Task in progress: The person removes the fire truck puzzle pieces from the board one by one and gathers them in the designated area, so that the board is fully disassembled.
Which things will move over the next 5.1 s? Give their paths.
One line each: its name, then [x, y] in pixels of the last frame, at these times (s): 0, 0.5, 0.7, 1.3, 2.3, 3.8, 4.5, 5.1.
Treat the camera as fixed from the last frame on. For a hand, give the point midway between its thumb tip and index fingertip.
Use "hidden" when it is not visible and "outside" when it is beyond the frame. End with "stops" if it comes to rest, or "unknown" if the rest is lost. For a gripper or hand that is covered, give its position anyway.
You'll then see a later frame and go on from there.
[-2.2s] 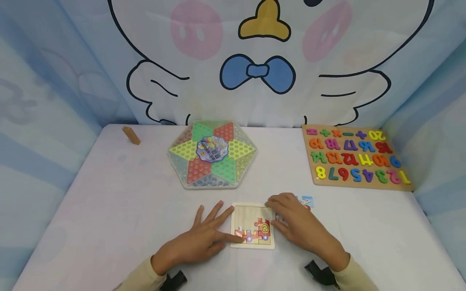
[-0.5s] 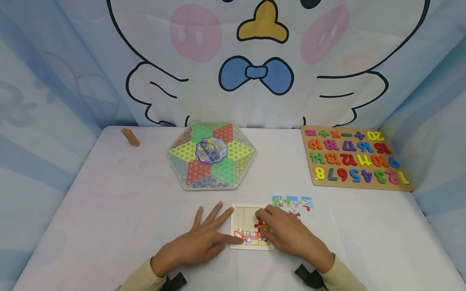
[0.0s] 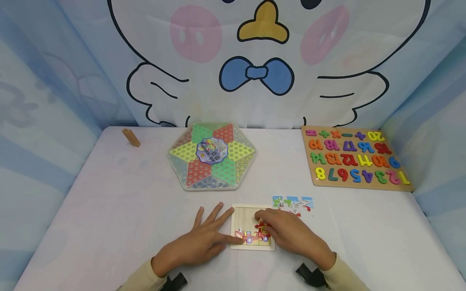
puzzle piece with yellow hose reel: [263, 228] [263, 227] [263, 226] [263, 224] [309, 217] stops
right hand: [260, 223] [262, 224] [263, 223] [263, 222] [307, 215] [307, 212] [254, 223] [240, 231]

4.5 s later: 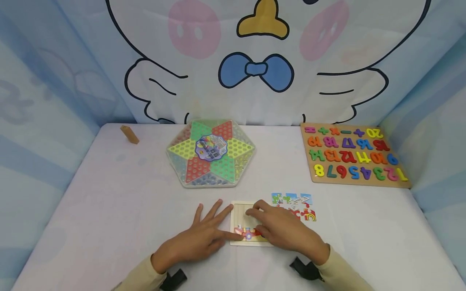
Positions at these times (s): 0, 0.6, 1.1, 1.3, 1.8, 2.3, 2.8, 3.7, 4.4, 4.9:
puzzle piece with truck front bumper: [239, 232] [239, 231] [239, 231] [239, 231] [239, 231] [238, 230] [265, 214] [282, 228] stops
left hand: [233, 238] [231, 240] [227, 245] [227, 245] unknown
right hand: [253, 220] [239, 228] [239, 230] [239, 230] [240, 230] [235, 231] [260, 214] [279, 227] stops

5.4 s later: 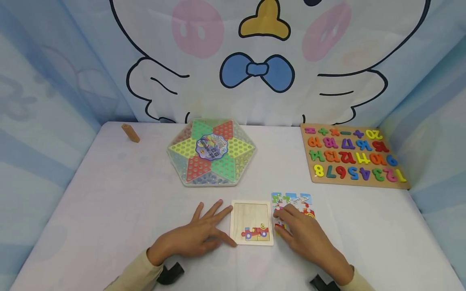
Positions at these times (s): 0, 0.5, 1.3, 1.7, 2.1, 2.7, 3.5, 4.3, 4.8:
puzzle piece with truck front wheel: [250, 234] [250, 234] [248, 236] [248, 237] [248, 237] [247, 236] [286, 223] [295, 230] [294, 229]
right hand: [274, 223] [245, 230] [248, 236] [248, 235] [247, 235] [246, 235] [283, 220] [293, 228] [292, 228]

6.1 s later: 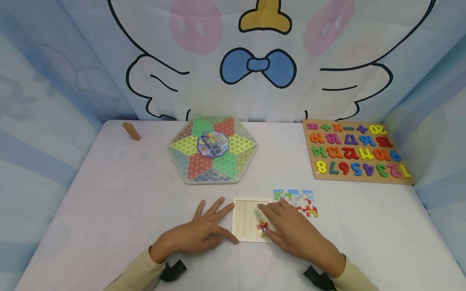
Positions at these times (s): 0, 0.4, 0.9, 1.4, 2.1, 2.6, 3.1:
puzzle piece with truck rear wheel: [264, 229] [263, 228] [264, 230] [261, 229] [318, 224] [315, 228] hidden
right hand: [263, 220] [266, 231] [266, 231] [259, 225] [313, 223] [314, 226] unknown

